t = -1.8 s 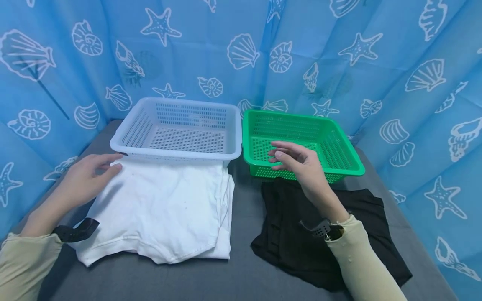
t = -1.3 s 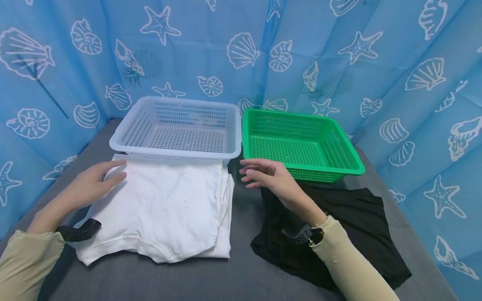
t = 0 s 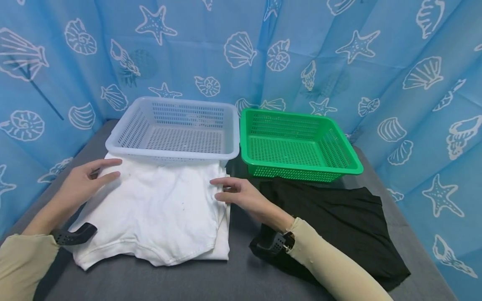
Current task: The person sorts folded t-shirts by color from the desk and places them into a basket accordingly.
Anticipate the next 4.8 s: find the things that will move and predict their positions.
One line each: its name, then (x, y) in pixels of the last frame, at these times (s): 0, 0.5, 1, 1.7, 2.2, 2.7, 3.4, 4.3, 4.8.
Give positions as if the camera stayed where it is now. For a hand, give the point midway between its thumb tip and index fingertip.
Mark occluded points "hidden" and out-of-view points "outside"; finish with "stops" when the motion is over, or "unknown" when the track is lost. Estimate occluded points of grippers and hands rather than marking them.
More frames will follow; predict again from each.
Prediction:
folded white t-shirt: (160, 211) (158, 211) (158, 210) (155, 208) (161, 190) (178, 159) (184, 121) (180, 119) (180, 127)
left hand: (125, 167) (129, 179) (129, 182) (120, 177) (126, 163) (141, 140) (151, 98) (152, 101) (152, 108)
right hand: (218, 189) (210, 192) (205, 196) (209, 193) (221, 174) (236, 145) (240, 110) (230, 117) (224, 125)

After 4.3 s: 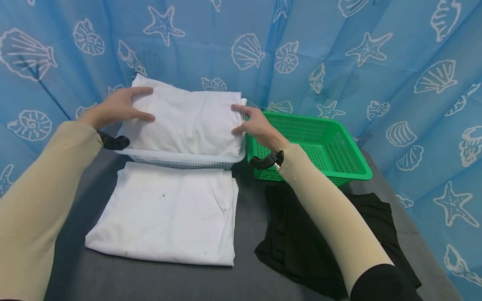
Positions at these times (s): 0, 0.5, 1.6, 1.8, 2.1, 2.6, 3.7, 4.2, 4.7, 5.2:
folded white t-shirt: (187, 120) (186, 128) (187, 138) stops
left hand: (159, 102) (159, 109) (147, 168) (147, 173) (144, 175) (146, 180) stops
right hand: (236, 119) (230, 127) (247, 156) (245, 168) (236, 182) (229, 187) (217, 203) (218, 203) (220, 202) (223, 198)

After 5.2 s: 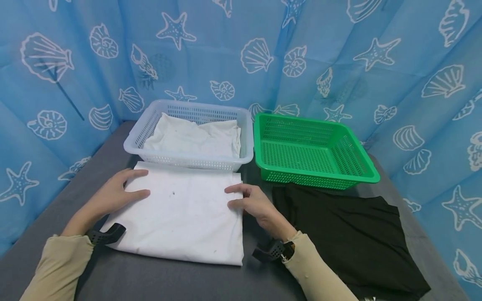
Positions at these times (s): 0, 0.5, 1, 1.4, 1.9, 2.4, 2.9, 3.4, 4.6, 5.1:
folded white t-shirt with small dark spot: (181, 212) (181, 213) (181, 212) (181, 213) (184, 213) (184, 214) (182, 213) (182, 213) (176, 200) (185, 180)
left hand: (154, 182) (158, 179) (152, 173) (156, 177) (157, 182) (151, 184) (149, 186) (153, 186) (140, 183) (149, 161)
right hand: (231, 198) (231, 193) (230, 190) (222, 189) (231, 188) (232, 191) (236, 189) (234, 191) (229, 186) (240, 168)

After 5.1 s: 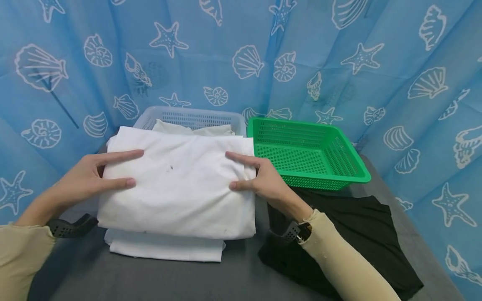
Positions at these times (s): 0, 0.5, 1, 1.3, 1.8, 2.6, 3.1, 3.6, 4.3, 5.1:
folded white t-shirt with small dark spot: (178, 183) (191, 135) (191, 117) (191, 141) stops
smaller folded white t-shirt: (167, 247) (167, 247) (167, 247) (167, 247) (167, 247) (167, 247) (173, 217) (178, 217) (179, 215) (180, 207)
left hand: (142, 166) (161, 115) (167, 96) (159, 122) (138, 157) (159, 194) (158, 195) (159, 195) (158, 194) (156, 182)
right hand: (232, 170) (240, 124) (234, 112) (235, 132) (240, 164) (222, 194) (216, 202) (220, 200) (221, 198) (226, 187)

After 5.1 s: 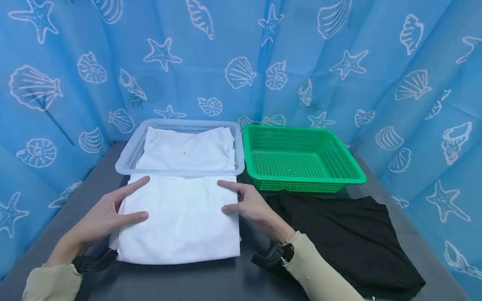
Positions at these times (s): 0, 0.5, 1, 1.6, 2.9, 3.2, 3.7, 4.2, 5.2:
smaller folded white t-shirt: (179, 218) (182, 196) (189, 168) (193, 139) (192, 149) stops
left hand: (154, 194) (153, 174) (157, 150) (163, 120) (164, 120) (209, 152) (278, 206) (291, 211) (316, 226)
right hand: (224, 196) (228, 175) (232, 150) (233, 125) (251, 138) (296, 166) (348, 209) (382, 216) (384, 221)

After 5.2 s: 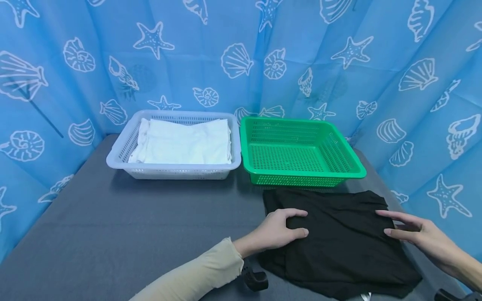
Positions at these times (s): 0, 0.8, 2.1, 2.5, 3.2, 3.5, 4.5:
folded black t-shirt: (335, 237) (333, 235) (335, 228) (330, 212) (315, 168) (308, 152) (298, 142)
left hand: (313, 223) (292, 220) (291, 202) (286, 189) (272, 154) (272, 139) (267, 126)
right hand: (384, 218) (377, 222) (371, 204) (372, 194) (355, 151) (346, 137) (333, 129)

